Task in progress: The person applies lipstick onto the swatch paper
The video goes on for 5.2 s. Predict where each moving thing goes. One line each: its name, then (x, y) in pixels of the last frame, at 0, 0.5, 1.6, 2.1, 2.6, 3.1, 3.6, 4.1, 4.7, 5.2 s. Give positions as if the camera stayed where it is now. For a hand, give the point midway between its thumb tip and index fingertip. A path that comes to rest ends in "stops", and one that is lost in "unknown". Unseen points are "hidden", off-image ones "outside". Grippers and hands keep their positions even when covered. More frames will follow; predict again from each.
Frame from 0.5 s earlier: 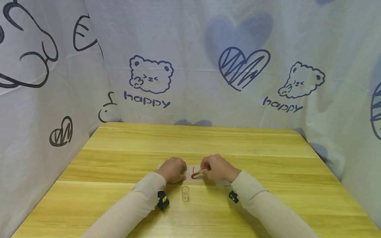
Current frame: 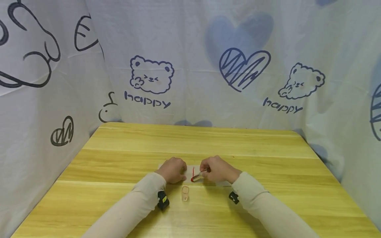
silver lipstick tube with red tip: (199, 175) (202, 172) (218, 164) (225, 165) (227, 167) (227, 167) (229, 170) (232, 177) (232, 177) (229, 169)
left hand: (186, 171) (186, 172) (197, 171) (206, 176) (212, 185) (212, 184) (212, 184) (212, 185) (211, 185) (210, 175)
right hand: (200, 171) (202, 168) (217, 161) (224, 162) (227, 163) (226, 164) (228, 167) (230, 172) (230, 173) (229, 166)

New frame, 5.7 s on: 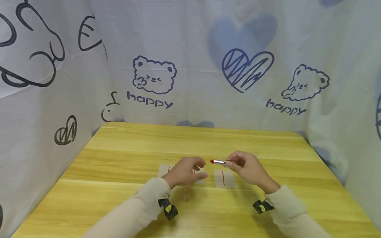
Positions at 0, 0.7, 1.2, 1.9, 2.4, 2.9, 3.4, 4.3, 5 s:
silver lipstick tube with red tip: (221, 162) (206, 161) (202, 163) (203, 163) (202, 163) (203, 163) (207, 164) (214, 173) (215, 178)
left hand: (205, 167) (201, 159) (199, 157) (197, 158) (197, 157) (198, 157) (197, 160) (190, 179) (190, 188)
right hand: (223, 161) (210, 158) (205, 160) (204, 162) (202, 163) (203, 165) (208, 165) (215, 173) (215, 177)

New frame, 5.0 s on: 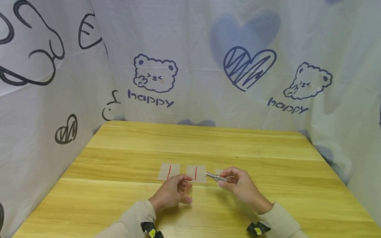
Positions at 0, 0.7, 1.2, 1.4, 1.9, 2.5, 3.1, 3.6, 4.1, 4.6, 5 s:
silver lipstick tube with red tip: (217, 177) (216, 176) (217, 174) (216, 174) (213, 171) (209, 172) (205, 175) (202, 177) (202, 177) stops
clear pinkish lipstick cap: (188, 192) (188, 192) (189, 195) (189, 195) (189, 178) (189, 175) (189, 175) (192, 176) stops
left hand: (191, 187) (191, 187) (191, 185) (192, 184) (192, 176) (193, 174) (196, 175) (198, 176) stops
right hand: (217, 177) (216, 176) (216, 174) (216, 174) (214, 171) (210, 172) (207, 173) (205, 173) (205, 172) (205, 172) (204, 175)

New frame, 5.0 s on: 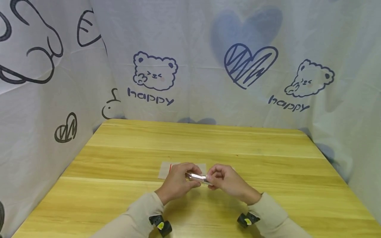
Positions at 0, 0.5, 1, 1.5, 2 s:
silver lipstick tube with red tip: (202, 178) (204, 178) (217, 167) (231, 167) (241, 173)
clear pinkish lipstick cap: (194, 177) (198, 174) (214, 161) (233, 161) (244, 167)
left hand: (199, 176) (199, 170) (189, 166) (174, 166) (170, 172)
right hand: (204, 174) (203, 177) (214, 167) (226, 165) (235, 170)

